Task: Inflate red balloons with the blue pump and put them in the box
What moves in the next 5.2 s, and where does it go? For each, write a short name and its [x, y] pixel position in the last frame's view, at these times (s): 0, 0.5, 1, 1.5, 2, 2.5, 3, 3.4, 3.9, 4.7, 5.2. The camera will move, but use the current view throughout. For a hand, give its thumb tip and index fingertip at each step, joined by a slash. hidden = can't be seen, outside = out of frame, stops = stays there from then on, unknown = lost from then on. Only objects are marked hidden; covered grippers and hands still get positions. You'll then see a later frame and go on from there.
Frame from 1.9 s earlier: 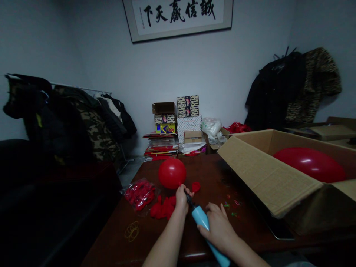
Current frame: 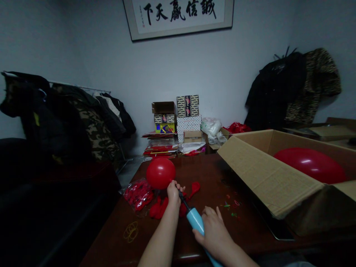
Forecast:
red balloon: [161, 173] [159, 177] [170, 173] [160, 180] [160, 178] [171, 177] [167, 178] [167, 181] [168, 182] stops
blue hand pump: [198, 225] [210, 239] [200, 225] [201, 227] [211, 242] [203, 228] [205, 237] [215, 250] [200, 233] [214, 251] [204, 236]
left hand: [175, 179]/[176, 184] [174, 181]/[174, 184] [182, 183]/[182, 187] [179, 183]/[179, 186] [176, 183]/[177, 186] [185, 185]/[186, 189] [180, 184]/[181, 188] [179, 191]/[180, 194] [180, 193]/[181, 197] [178, 191]/[179, 196] [182, 192]/[183, 196]
right hand: [196, 231]/[200, 219] [215, 257]/[216, 239] [195, 226]/[201, 217] [201, 237]/[205, 224] [215, 260]/[217, 243] [200, 228]/[203, 219] [206, 250]/[210, 237] outside/[223, 255] [198, 235]/[202, 226] outside/[222, 257] [205, 242]/[209, 232]

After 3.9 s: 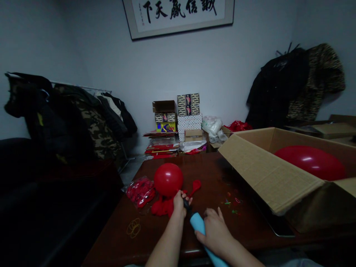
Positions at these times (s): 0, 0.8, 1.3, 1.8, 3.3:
blue hand pump: [200, 228] [215, 245] [205, 231] [199, 226] [198, 228]
right hand: [198, 230]/[202, 222] [220, 266]/[222, 251] [205, 237]/[210, 227] [197, 230]/[201, 223] [197, 235]/[202, 227]

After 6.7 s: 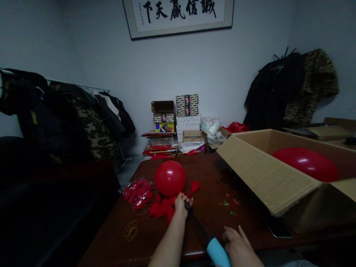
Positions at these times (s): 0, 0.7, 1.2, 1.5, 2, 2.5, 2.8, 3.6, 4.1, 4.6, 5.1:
red balloon: hidden [169, 179] [169, 178] [166, 178] [167, 179] [166, 178] [163, 174] [166, 178] [166, 179] [165, 176] [167, 179]
blue hand pump: [215, 248] [197, 229] [209, 246] [214, 249] [203, 235] [196, 227] [207, 243] [201, 232] [198, 232] [214, 242] [203, 232]
right hand: outside/[222, 253] [192, 231]/[198, 220] [213, 261]/[215, 248] outside/[222, 254] [202, 241]/[206, 227] [193, 232]/[199, 223] [211, 262]/[214, 245] [199, 236]/[204, 225] [197, 237]/[201, 226] [221, 264]/[222, 244] [202, 237]/[206, 227]

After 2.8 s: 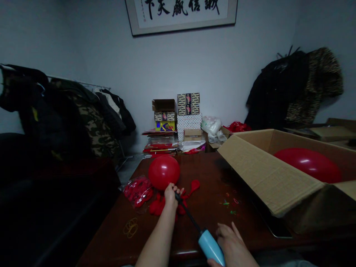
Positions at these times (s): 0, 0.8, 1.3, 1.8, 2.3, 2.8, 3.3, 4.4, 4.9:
red balloon: [164, 172] [166, 176] [166, 177] [166, 174] [168, 177] [167, 176] [166, 174] [179, 173] [171, 175]
blue hand pump: [207, 242] [201, 231] [198, 231] [214, 242] [203, 231] [197, 227] [210, 243] [203, 224] [212, 238]
left hand: [174, 183]/[174, 187] [179, 191]/[180, 193] [178, 193]/[178, 195] [177, 187]/[176, 190] [181, 191]/[180, 195] [180, 192]/[181, 195] [177, 188]/[176, 190] [185, 191]/[185, 192] [182, 188]/[182, 191]
right hand: [211, 261]/[214, 244] [200, 235]/[204, 224] [197, 236]/[201, 225] [221, 263]/[222, 243] [202, 236]/[206, 226] [196, 230]/[200, 222] [215, 263]/[218, 247] [200, 222]/[205, 217] [217, 250]/[219, 241]

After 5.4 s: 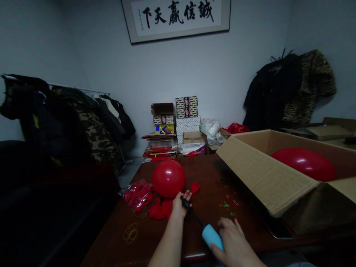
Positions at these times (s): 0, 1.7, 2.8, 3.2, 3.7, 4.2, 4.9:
red balloon: [169, 179] hidden [161, 173] [166, 177] [171, 177] [168, 176] [167, 177]
blue hand pump: [211, 237] [206, 229] [207, 235] [202, 232] [199, 230] [216, 248] [202, 225]
right hand: [214, 243]/[217, 234] [204, 230]/[209, 223] [210, 246]/[214, 234] [200, 232]/[205, 226] [197, 231]/[203, 225] [220, 261]/[225, 252] [198, 221]/[204, 215]

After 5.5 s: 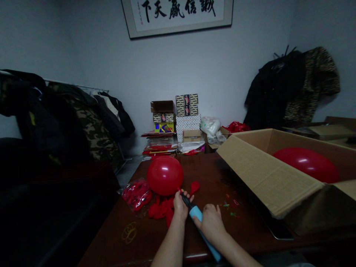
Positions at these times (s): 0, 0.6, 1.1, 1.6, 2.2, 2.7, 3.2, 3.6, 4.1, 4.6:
red balloon: [165, 175] [168, 173] [170, 174] [174, 174] [164, 173] [167, 173] [172, 173] [169, 172] [168, 173] [170, 175]
blue hand pump: [200, 222] [210, 244] [213, 236] [202, 222] [210, 237] [206, 227] [198, 225] [202, 230] [208, 235] [199, 222]
left hand: [182, 191]/[182, 192] [176, 189]/[177, 191] [182, 191]/[182, 193] [185, 193]/[185, 195] [175, 187]/[175, 189] [179, 187]/[179, 190] [181, 191]/[181, 194] [178, 188]/[177, 190] [178, 187]/[177, 189] [182, 192]/[181, 195]
right hand: [196, 215]/[202, 212] [213, 252]/[218, 242] [216, 242]/[220, 232] [199, 218]/[204, 213] [214, 247]/[218, 234] [207, 231]/[212, 222] [193, 221]/[201, 214] [202, 238]/[209, 231] [208, 244]/[214, 234] [193, 219]/[200, 210]

